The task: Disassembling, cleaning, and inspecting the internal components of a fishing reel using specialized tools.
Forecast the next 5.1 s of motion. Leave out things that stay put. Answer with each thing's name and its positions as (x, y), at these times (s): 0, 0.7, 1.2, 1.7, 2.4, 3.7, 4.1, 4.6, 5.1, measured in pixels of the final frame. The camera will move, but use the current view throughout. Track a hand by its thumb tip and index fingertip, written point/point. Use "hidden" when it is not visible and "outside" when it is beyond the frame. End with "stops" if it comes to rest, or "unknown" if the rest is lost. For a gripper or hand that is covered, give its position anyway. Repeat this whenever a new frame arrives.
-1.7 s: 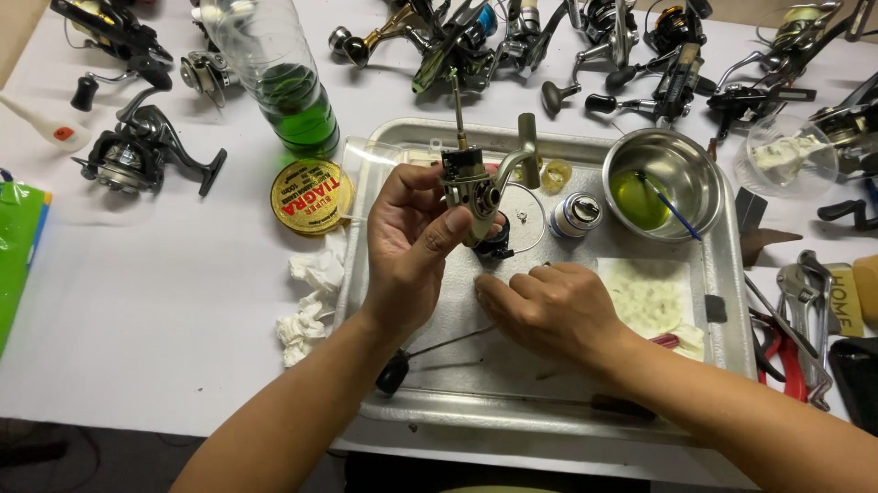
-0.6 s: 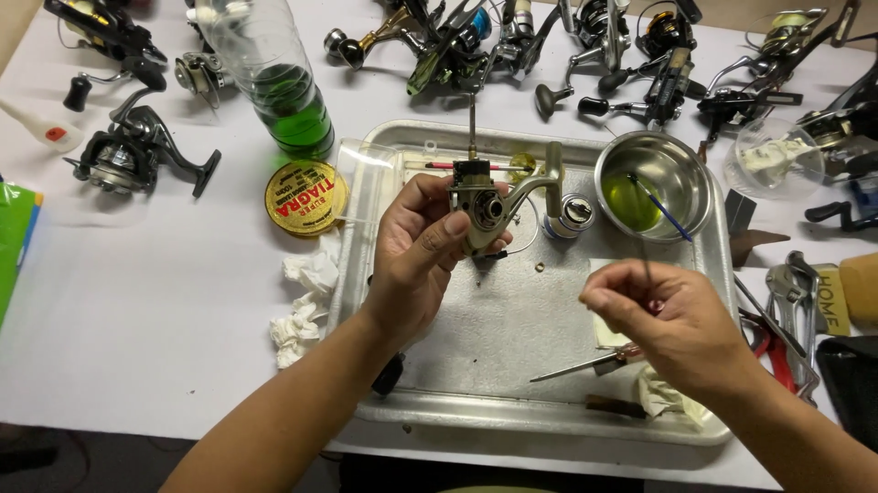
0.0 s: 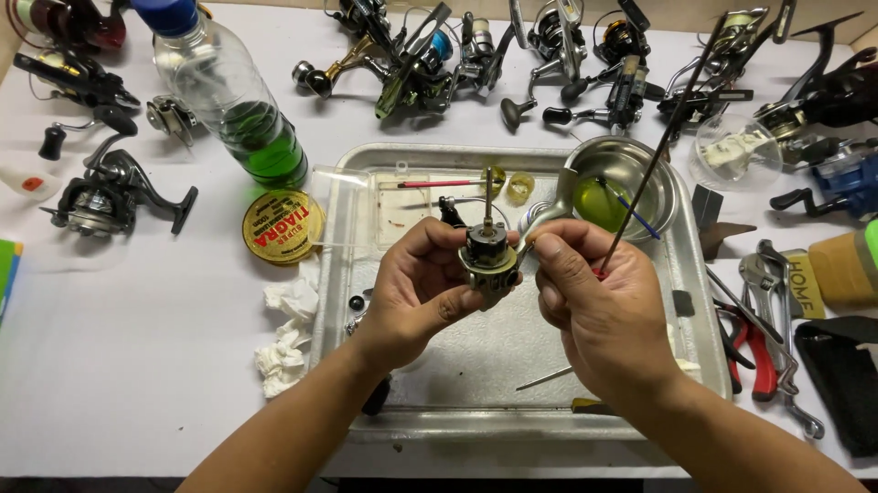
silver fishing reel body: (491, 263) (496, 273) (502, 280) (502, 283) (494, 278) (496, 280) (495, 277) (497, 280) (504, 285)
long red-handled screwdriver: (638, 199) (635, 202) (624, 187) (610, 181) (684, 282) (662, 311) (679, 334) (683, 328) (684, 318)
left hand: (480, 298)/(468, 250) (485, 311)/(469, 261) (493, 314)/(480, 266) (497, 325)/(472, 272) (493, 320)/(461, 263) (496, 323)/(463, 267) (492, 320)/(461, 264) (497, 323)/(469, 267) (503, 327)/(474, 274)
right hand: (544, 240)/(532, 242) (531, 249)/(519, 245) (530, 264)/(526, 257) (550, 261)/(530, 261) (740, 303)/(741, 289) (717, 323)/(726, 307) (723, 366)/(734, 344) (730, 352)/(748, 329) (745, 340)/(743, 318)

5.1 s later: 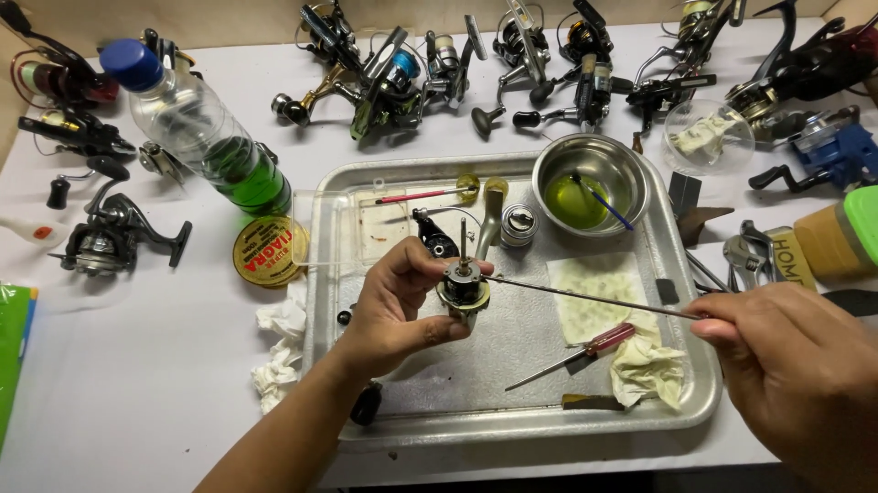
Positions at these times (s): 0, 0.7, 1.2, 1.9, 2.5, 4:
silver fishing reel body: (464, 290) (470, 286) (461, 273) (429, 256) (449, 270) (451, 272)
long red-handled screwdriver: (645, 308) (647, 302) (639, 300) (597, 304) (615, 296) (608, 297)
left hand: (465, 331)/(435, 282) (468, 323)/(447, 279) (458, 303)/(440, 267) (428, 274)/(429, 213) (460, 297)/(440, 236) (463, 303)/(435, 245)
right hand: (700, 325)/(702, 303) (700, 315)/(696, 300) (673, 315)/(687, 298) (625, 324)/(653, 308) (663, 314)/(669, 299) (649, 333)/(676, 296)

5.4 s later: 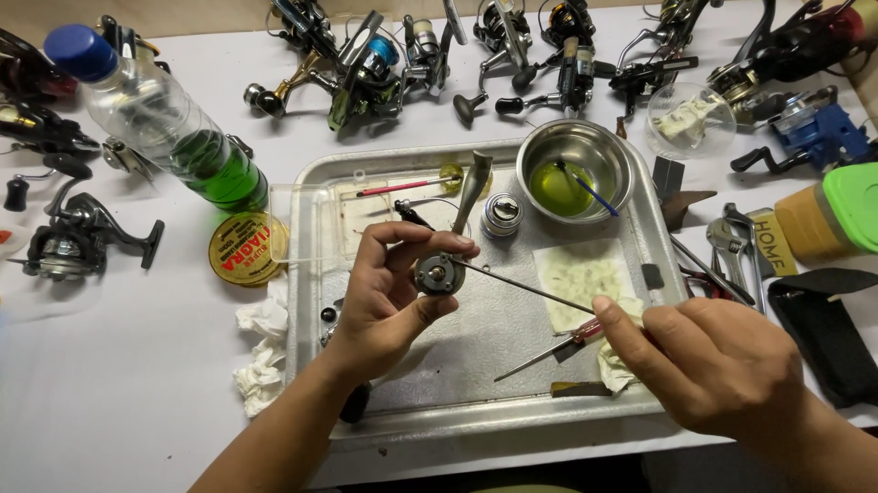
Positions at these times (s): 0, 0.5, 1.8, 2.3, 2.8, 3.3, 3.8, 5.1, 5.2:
silver fishing reel body: (440, 273) (444, 270) (387, 235) (352, 223) (359, 223) (362, 224) (369, 230) (385, 228) (386, 228)
long red-handled screwdriver: (569, 303) (579, 303) (586, 265) (554, 294) (555, 309) (539, 336) (456, 366) (550, 197) (545, 195)
left hand: (455, 301)/(425, 244) (456, 301)/(429, 244) (394, 262)/(364, 225) (324, 234)/(332, 221) (326, 235)/(339, 222) (326, 230)/(338, 224) (338, 242)/(347, 226) (377, 256)/(364, 223) (378, 257)/(369, 225)
right hand: (620, 320)/(600, 300) (616, 327)/(597, 292) (621, 292)/(593, 267) (588, 314)/(582, 302) (562, 326)/(586, 319) (550, 333)/(565, 321) (458, 299)/(458, 312) (487, 288)/(483, 286) (486, 275)/(483, 276)

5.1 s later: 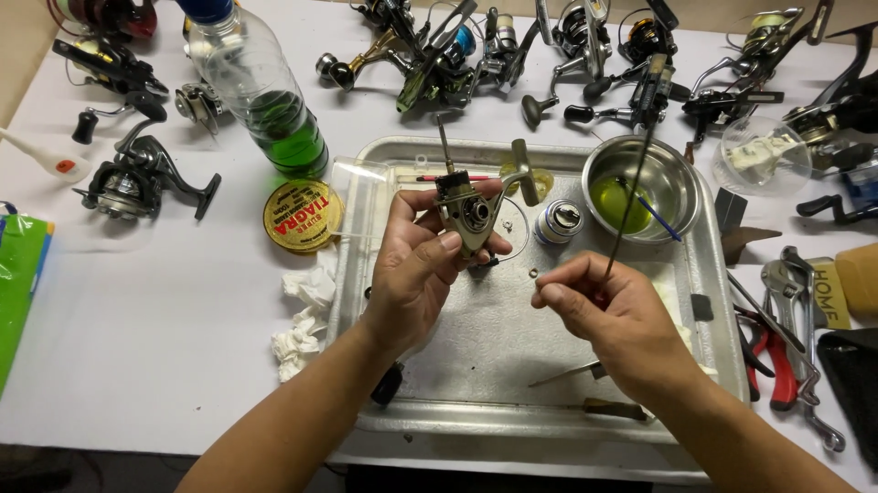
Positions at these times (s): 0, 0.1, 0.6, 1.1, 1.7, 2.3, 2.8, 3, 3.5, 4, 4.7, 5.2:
silver fishing reel body: (468, 214) (468, 214) (474, 217) (477, 218) (479, 219) (479, 219) (480, 219) (479, 220) (477, 221) (466, 209) (471, 211) (486, 225)
long red-handled screwdriver: (628, 208) (626, 206) (619, 184) (489, 342) (485, 361) (484, 362) (480, 358) (481, 357) (481, 357) (482, 352) (627, 221) (670, 287)
tiny metal screw: (536, 289) (536, 280) (502, 261) (485, 264) (490, 268) (493, 264) (495, 263) (497, 262) (491, 261) (486, 260) hidden hidden
left hand: (456, 240)/(445, 206) (458, 241)/(449, 208) (474, 243)/(455, 209) (476, 245)/(455, 212) (477, 250)/(457, 213) (477, 251)/(458, 215) (477, 250)/(458, 217) (479, 253)/(457, 216) (483, 255)/(453, 217) (462, 237)/(449, 203) (456, 241)/(452, 208) (467, 251)/(465, 218)
right hand: (546, 290)/(541, 287) (550, 277)/(544, 278) (512, 264)/(506, 252) (491, 259)/(498, 263) (496, 269)/(504, 279) (497, 271)/(510, 284) (496, 272)/(515, 288) (501, 266)/(520, 287) (494, 271)/(513, 290) (496, 272)/(507, 298) (631, 286)/(641, 261) (734, 307)/(742, 288)

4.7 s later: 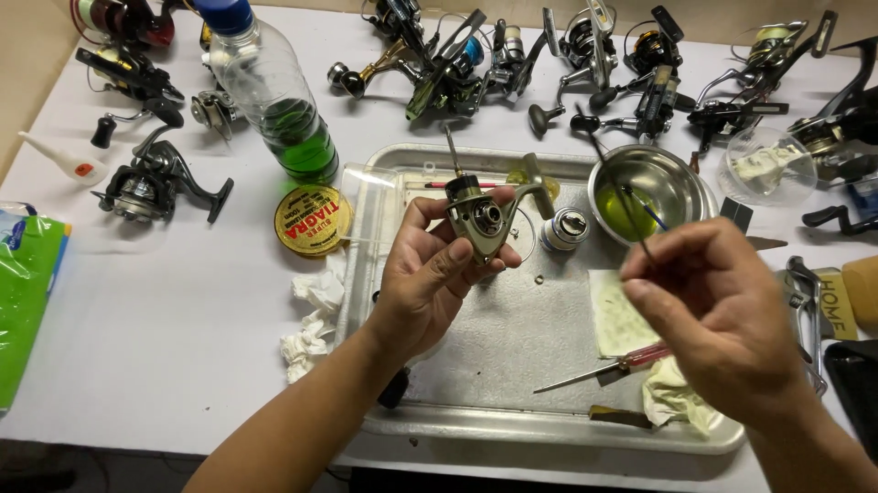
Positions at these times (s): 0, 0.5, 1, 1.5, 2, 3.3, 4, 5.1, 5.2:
silver fishing reel body: (480, 219) (494, 233) (501, 239) (502, 243) (511, 246) (520, 252) (517, 250) (527, 256) (527, 255)
long red-handled screwdriver: (634, 230) (677, 296) (652, 302) (659, 308) (671, 319) (670, 321) (669, 314) (650, 331) (651, 331)
left hand: (465, 248)/(461, 216) (476, 258)/(473, 225) (482, 265)/(476, 230) (488, 272)/(477, 235) (500, 282)/(478, 240) (507, 292)/(490, 243) (505, 286)/(485, 245) (515, 298)/(499, 244) (513, 296)/(497, 245)
right hand: (637, 295)/(647, 270) (740, 317)/(748, 298) (715, 313)/(722, 299) (718, 318)/(729, 303) (731, 357)/(766, 302) (739, 335)/(729, 325) (722, 331)/(724, 315) (707, 352)/(695, 334) (707, 354)/(694, 332)

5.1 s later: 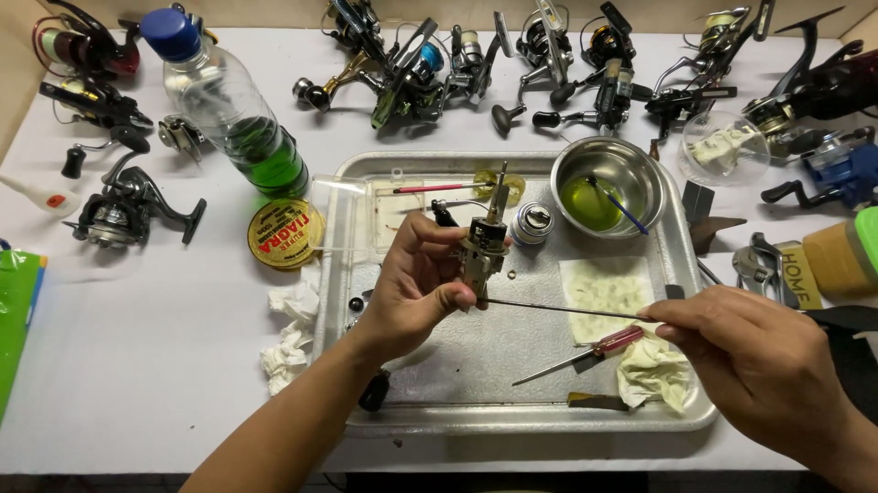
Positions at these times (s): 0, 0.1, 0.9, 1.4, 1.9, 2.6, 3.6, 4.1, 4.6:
silver fishing reel body: (484, 252) (484, 251) (435, 224) (439, 227) (437, 232) (427, 229) (417, 216) (401, 213) (406, 217)
long red-handled screwdriver: (610, 315) (611, 315) (578, 302) (551, 338) (540, 349) (538, 357) (537, 376) stops
left hand: (475, 294)/(458, 243) (473, 292)/(456, 244) (420, 250)/(414, 218) (420, 252)/(414, 216) (416, 255)/(420, 220) (406, 250)/(413, 218) (417, 234)/(397, 207) (401, 226)/(376, 204) (402, 227)/(380, 207)
right hand: (662, 331)/(650, 314) (662, 333)/(650, 313) (627, 318)/(615, 304) (587, 344)/(576, 329) (574, 352)/(563, 337) (573, 356)/(558, 345) (584, 370)/(595, 337) (645, 380)/(655, 345) (649, 377)/(650, 363)

